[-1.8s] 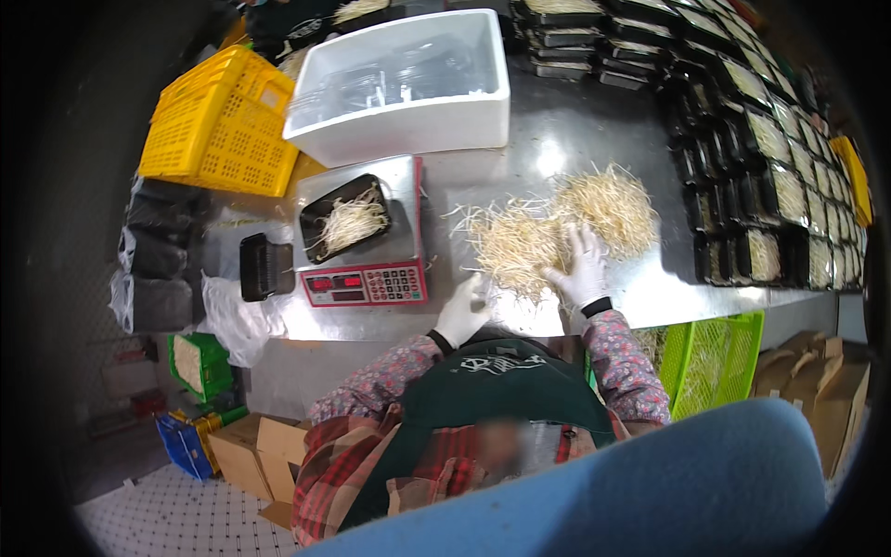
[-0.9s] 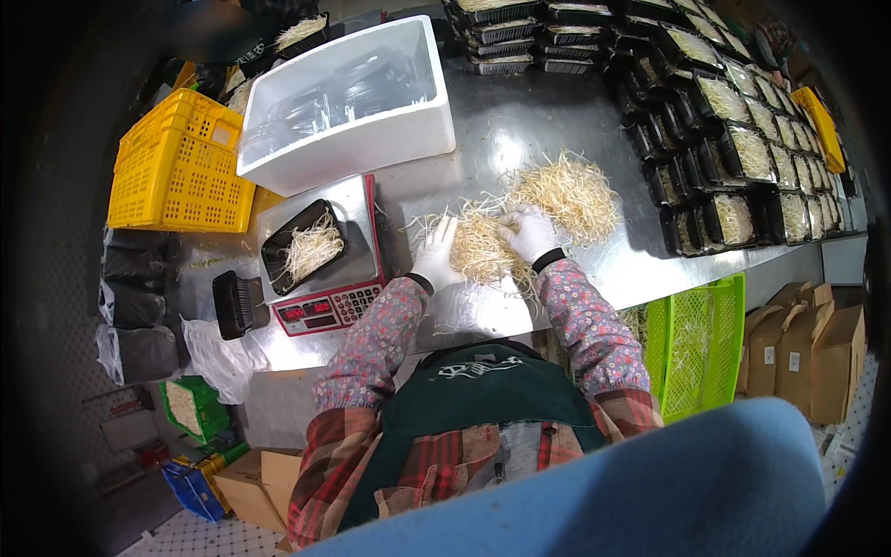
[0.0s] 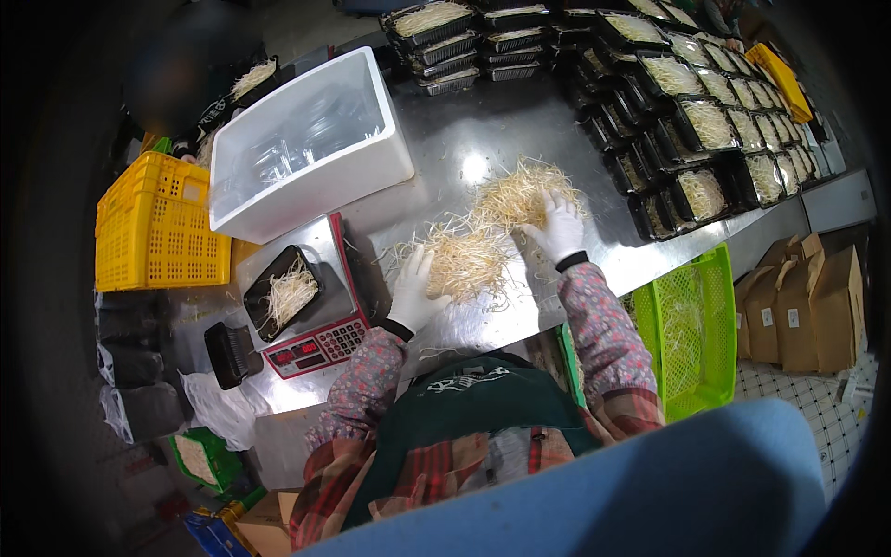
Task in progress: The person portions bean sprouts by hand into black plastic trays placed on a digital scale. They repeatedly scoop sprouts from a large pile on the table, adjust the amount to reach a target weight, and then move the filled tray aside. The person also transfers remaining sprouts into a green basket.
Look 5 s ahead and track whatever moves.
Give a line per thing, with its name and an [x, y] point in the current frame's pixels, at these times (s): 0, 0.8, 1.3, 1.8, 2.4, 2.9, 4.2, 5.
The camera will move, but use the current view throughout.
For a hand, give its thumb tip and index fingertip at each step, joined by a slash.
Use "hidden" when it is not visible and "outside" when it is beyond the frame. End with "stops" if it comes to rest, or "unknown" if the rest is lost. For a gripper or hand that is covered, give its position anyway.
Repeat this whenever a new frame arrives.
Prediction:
bunch of bean sprouts: [464, 260] [464, 260] [464, 260] [464, 260] [453, 260] [463, 245] [483, 264] [481, 269]
left hand: [446, 298]/[430, 252] [426, 300]/[406, 266] [456, 288]/[459, 260] [435, 297]/[423, 259] [441, 306]/[432, 243] [426, 280]/[417, 249] [465, 275]/[462, 246] [448, 290]/[450, 245]
right hand: [527, 227]/[547, 189] [502, 209]/[499, 175] [511, 221]/[503, 192] [511, 245]/[506, 223] [489, 279]/[478, 224] [513, 252]/[508, 220] [503, 273]/[501, 238] [507, 259]/[508, 232]

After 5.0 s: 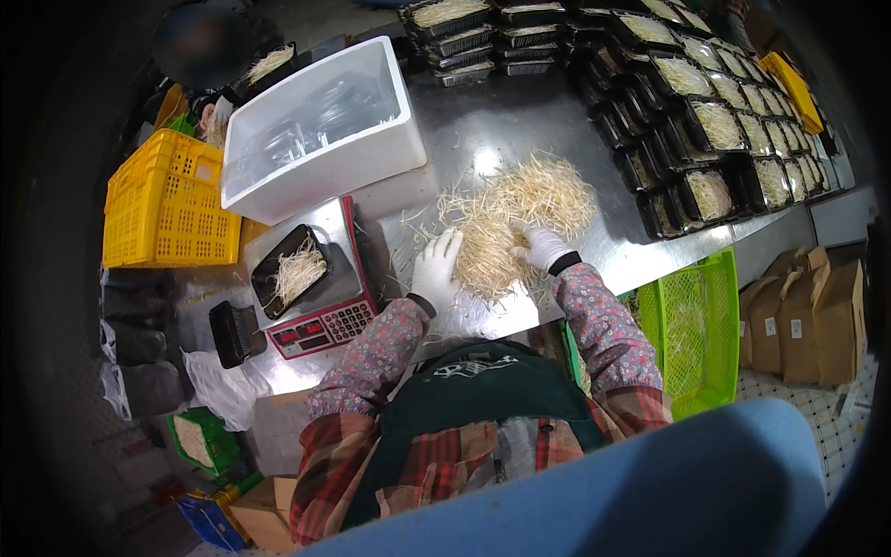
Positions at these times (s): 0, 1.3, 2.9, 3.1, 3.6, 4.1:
black plastic tray with sprouts: [290, 272] [290, 272] [290, 272] [290, 272] [290, 272] [307, 278]
bunch of bean sprouts: [487, 253] [509, 231] [294, 261] [292, 287] [305, 283] [321, 272]
left hand: [454, 277]/[457, 232] [329, 336]/[320, 320] [245, 299]/[253, 273] [268, 292]/[263, 271] [303, 286]/[274, 262] [331, 290]/[307, 253]
right hand: [513, 249]/[515, 222] [537, 220]/[516, 216] [317, 274]/[293, 229] [319, 297]/[288, 254] [315, 300]/[295, 264] [353, 265]/[348, 241]

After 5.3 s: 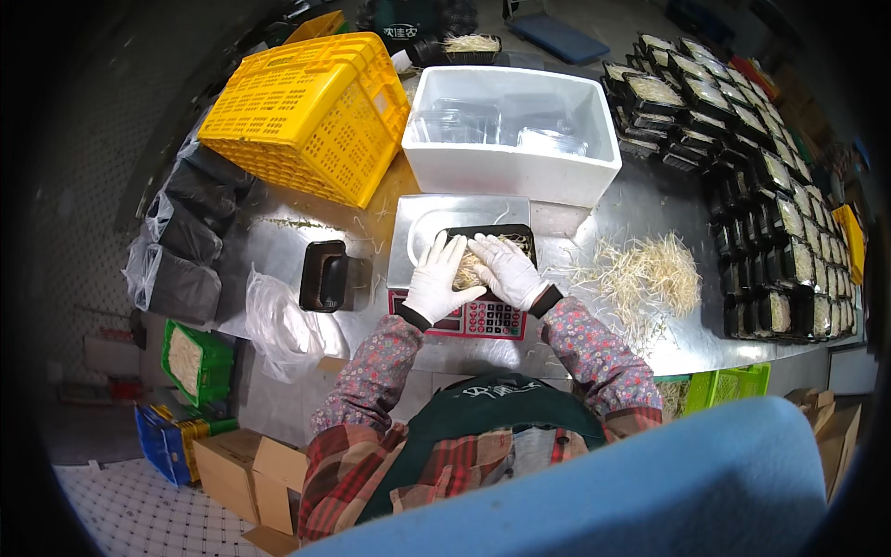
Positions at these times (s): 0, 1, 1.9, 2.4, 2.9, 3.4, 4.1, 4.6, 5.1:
black plastic tray with sprouts: [489, 258] [433, 257] [469, 240] stops
bunch of bean sprouts: [476, 262] [439, 259] [465, 241] stops
loose pile of bean sprouts: [650, 276] [650, 276] [652, 271] [662, 277] [643, 287] [640, 287] [653, 284] [625, 289] [619, 291]
left hand: [477, 289]/[460, 236] [419, 280]/[414, 240] [536, 299]/[534, 261] [568, 331]/[569, 309] [567, 331]/[560, 288] [575, 296]/[577, 285] [571, 317]/[594, 311] [569, 322]/[547, 304] [553, 324]/[542, 306]
right hand: [478, 270]/[474, 241] [478, 247]/[478, 219] [662, 278]/[676, 250] [690, 268]/[697, 254] [647, 312]/[652, 276] [639, 301]/[641, 284] [642, 289]/[639, 285] [607, 306]/[614, 294] [623, 316]/[625, 300]

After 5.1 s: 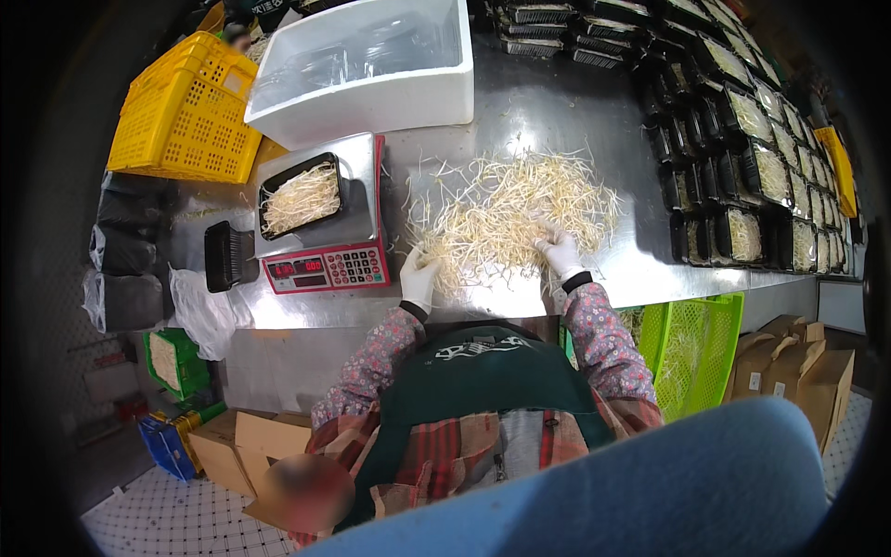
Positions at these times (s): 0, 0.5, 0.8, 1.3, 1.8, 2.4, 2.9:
left hand: [444, 261]/[432, 241] [441, 262]/[431, 242] [441, 263]/[430, 243] [445, 262]/[436, 239] [424, 268]/[413, 248] [469, 235]/[460, 217] [467, 294]/[456, 238]
right hand: [536, 243]/[539, 224] [528, 226]/[534, 215] [519, 215]/[530, 214] [599, 299]/[601, 292] [567, 250]/[569, 242] [499, 237]/[496, 214] [504, 289]/[513, 222]

